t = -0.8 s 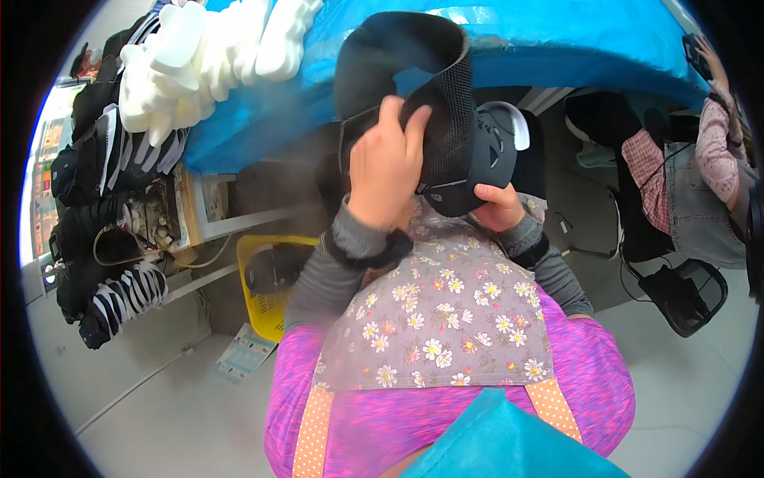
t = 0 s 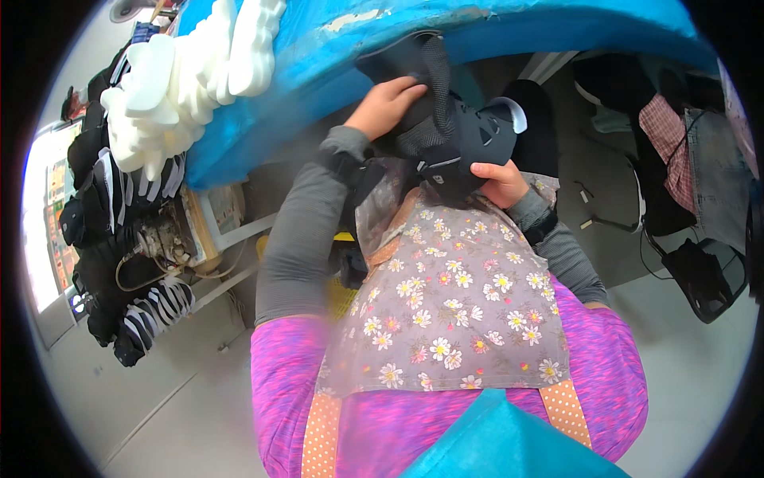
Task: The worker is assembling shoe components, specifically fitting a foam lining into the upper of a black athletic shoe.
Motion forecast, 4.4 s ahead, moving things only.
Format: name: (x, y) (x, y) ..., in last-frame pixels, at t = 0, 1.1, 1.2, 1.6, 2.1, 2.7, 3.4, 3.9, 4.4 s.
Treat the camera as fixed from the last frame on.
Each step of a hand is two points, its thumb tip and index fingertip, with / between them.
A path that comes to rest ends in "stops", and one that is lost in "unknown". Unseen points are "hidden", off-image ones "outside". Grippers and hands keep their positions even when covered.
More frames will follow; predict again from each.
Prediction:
left hand: (422, 89)/(421, 83) (426, 74)/(421, 63) (428, 76)/(423, 63) (427, 80)/(423, 70) (432, 83)/(427, 73) (423, 78)/(419, 70) (422, 85)/(417, 75) (419, 85)/(415, 76) (414, 79)/(409, 71)
right hand: (473, 168)/(462, 146) (479, 157)/(468, 137) (476, 159)/(465, 139) (478, 161)/(461, 139) (479, 162)/(465, 141) (481, 161)/(466, 142) (485, 157)/(467, 140) stops

